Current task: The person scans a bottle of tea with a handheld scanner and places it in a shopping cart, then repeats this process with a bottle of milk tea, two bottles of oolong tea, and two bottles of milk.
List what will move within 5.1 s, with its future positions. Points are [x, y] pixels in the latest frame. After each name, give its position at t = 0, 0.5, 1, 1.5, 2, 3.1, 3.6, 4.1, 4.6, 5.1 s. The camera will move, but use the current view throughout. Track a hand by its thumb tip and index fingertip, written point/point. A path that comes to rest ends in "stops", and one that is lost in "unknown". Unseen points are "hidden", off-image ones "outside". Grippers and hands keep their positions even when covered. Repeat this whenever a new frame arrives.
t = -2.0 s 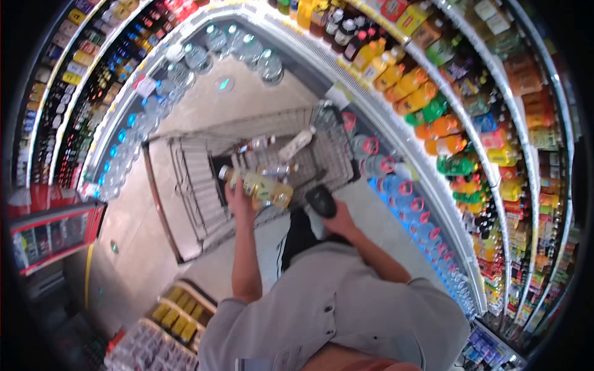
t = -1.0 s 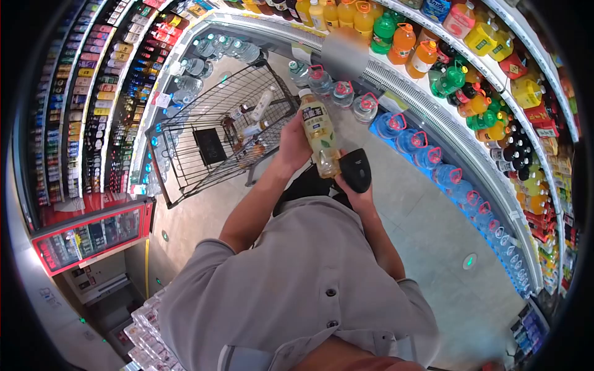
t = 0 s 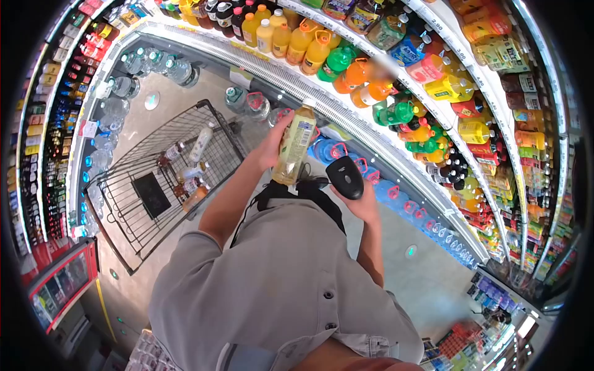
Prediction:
black handheld barcode scanner: [345, 177] [355, 176] [374, 205] [379, 222] [382, 232] [389, 235] [387, 226] [405, 222] [433, 211] [436, 206]
tea bottle with pale green label: [295, 144] [307, 151] [336, 171] [342, 197] [349, 203] [366, 206] [353, 197] [375, 176] [527, 104] [515, 73]
left hand: [291, 110]/[312, 121] [307, 121]/[316, 123] [342, 161]/[336, 154] [343, 186]/[343, 186] [361, 217]/[363, 206] [380, 206]/[382, 203] [371, 200]/[367, 189] [388, 166]/[385, 154] [538, 131]/[550, 125] [532, 92]/[543, 82]
right hand: [334, 186]/[341, 174] [339, 180]/[341, 176] [356, 214]/[366, 197] [366, 231]/[369, 218] [371, 238]/[370, 226] [373, 244]/[380, 233] [375, 232]/[377, 217] [395, 222]/[399, 218] [426, 213]/[429, 210] [430, 208]/[431, 204]

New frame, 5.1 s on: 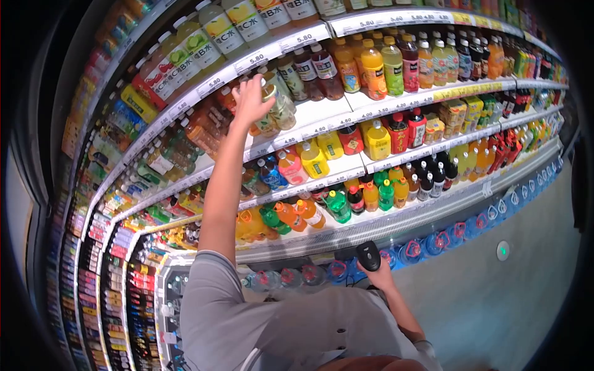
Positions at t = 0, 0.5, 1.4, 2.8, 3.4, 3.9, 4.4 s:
black handheld barcode scanner: [368, 256] [358, 260] [365, 266] [250, 333] [264, 333] [277, 329] [275, 328]
white milk tea bottle: [237, 325] [237, 325] [237, 325] [237, 325] [237, 325] [244, 316] [258, 315]
metal shopping cart: [220, 349] [220, 349] [220, 349] [214, 358] [237, 351] [252, 348] [252, 348]
left hand: [273, 98]/[262, 77] [285, 107]/[266, 82] [282, 104]/[270, 82] [241, 350]/[241, 357] [259, 346]/[261, 349] [265, 323]/[259, 320] [269, 323]/[262, 314]
right hand: [359, 265]/[363, 259] [351, 269]/[353, 263] [358, 276]/[361, 272] [252, 341]/[254, 337] [264, 340]/[265, 333] [277, 336]/[277, 327] [272, 333]/[276, 329]

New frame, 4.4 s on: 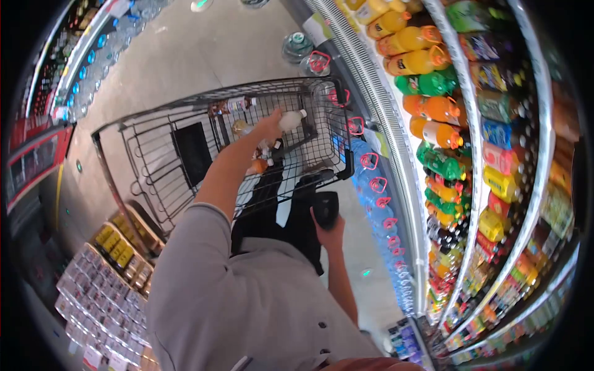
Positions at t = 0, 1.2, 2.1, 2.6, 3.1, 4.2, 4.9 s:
black handheld barcode scanner: [325, 210] [334, 266] [375, 306] [403, 306] [403, 303] [401, 289] [380, 275]
white milk tea bottle: [290, 121] outside [386, 357] outside outside outside outside
metal shopping cart: [232, 148] [232, 148] [232, 148] [232, 148] [232, 148] [232, 148] [225, 136]
left hand: [277, 132]/[283, 111] [239, 182]/[291, 209] [358, 253]/[379, 259] [416, 307]/[425, 295] [424, 301]/[432, 294] [399, 260]/[397, 249] [295, 198]/[319, 189]
right hand: [313, 211]/[320, 206] [324, 285]/[329, 265] [366, 316]/[373, 308] [392, 310]/[398, 303] [394, 307]/[401, 298] [383, 294]/[394, 274] [359, 284]/[367, 256]

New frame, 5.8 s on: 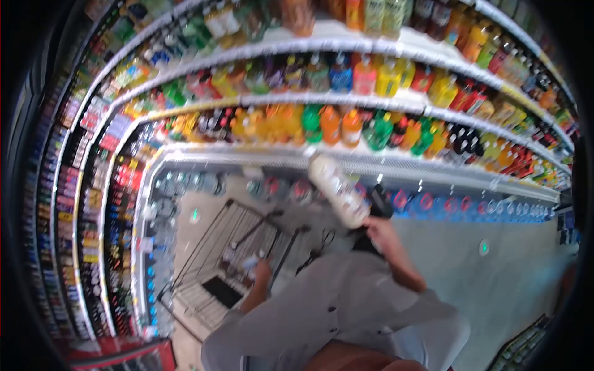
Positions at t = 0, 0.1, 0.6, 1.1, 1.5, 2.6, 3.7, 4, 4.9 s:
black handheld barcode scanner: [380, 202] [380, 199] [342, 211] [291, 244] [270, 255] [282, 245] [345, 179] [354, 173] [308, 164]
white milk tea bottle: [338, 190] [336, 185] [299, 210] [262, 255] [252, 268] [261, 261] [313, 197] [318, 188] [255, 168]
metal shopping cart: [232, 271] [230, 270] [210, 275] stops
left hand: [269, 267]/[272, 256] [269, 263]/[269, 254] [266, 215]/[278, 207] [243, 248]/[254, 244] [230, 264]/[240, 261] [238, 254]/[247, 252] [294, 178]/[299, 182] [298, 169]/[301, 174] [238, 151]/[245, 153]
right hand: [361, 222]/[359, 217] [360, 216]/[357, 204] [326, 236]/[326, 216] [290, 268]/[287, 251] [268, 272]/[269, 261] [278, 260]/[282, 250] [336, 192]/[338, 186] [345, 184]/[347, 182] [301, 176]/[303, 173]

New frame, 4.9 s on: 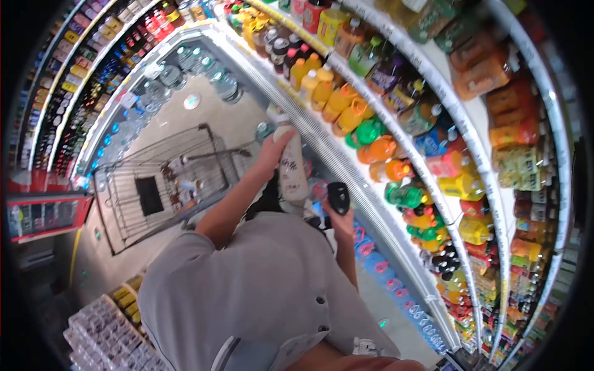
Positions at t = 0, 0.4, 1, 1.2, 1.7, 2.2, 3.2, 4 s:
black handheld barcode scanner: [339, 198] [302, 145] [298, 128] [301, 130] [310, 147] [309, 142] [313, 151] [325, 191]
white milk tea bottle: [291, 162] [265, 130] [278, 61] outside outside outside outside outside
left hand: [290, 132]/[294, 136] [263, 101]/[269, 107] [282, 44]/[284, 37] outside outside outside outside [213, 186]/[206, 175]
right hand: [323, 204]/[327, 200] [286, 155]/[292, 153] [281, 132]/[288, 132] [283, 133]/[290, 132] [292, 147]/[300, 147] [291, 143]/[295, 150] [295, 153]/[302, 153] [309, 199]/[321, 188]

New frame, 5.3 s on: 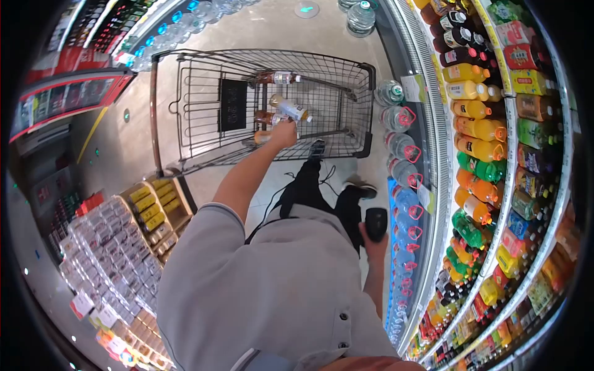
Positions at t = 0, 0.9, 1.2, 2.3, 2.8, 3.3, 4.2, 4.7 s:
black handheld barcode scanner: [376, 224] [358, 228] [359, 228] [373, 297] [361, 301] [375, 304] [390, 310] [423, 302]
oolong tea bottle with lavender label: [290, 109] [293, 100] [290, 127] [376, 278] [355, 271] [361, 278] [410, 309] [439, 294]
left hand: [295, 133]/[294, 129] [298, 109]/[300, 96] [273, 110]/[277, 96] [399, 260]/[393, 256] [378, 263]/[370, 247] [388, 268]/[382, 253] [435, 289]/[428, 296] [457, 269]/[452, 278]
right hand: [361, 225]/[366, 224] [344, 227]/[348, 227] [346, 231]/[355, 227] [362, 301]/[368, 293] [353, 310]/[360, 299] [366, 308]/[369, 301] [386, 312]/[394, 300] [416, 302]/[423, 295]

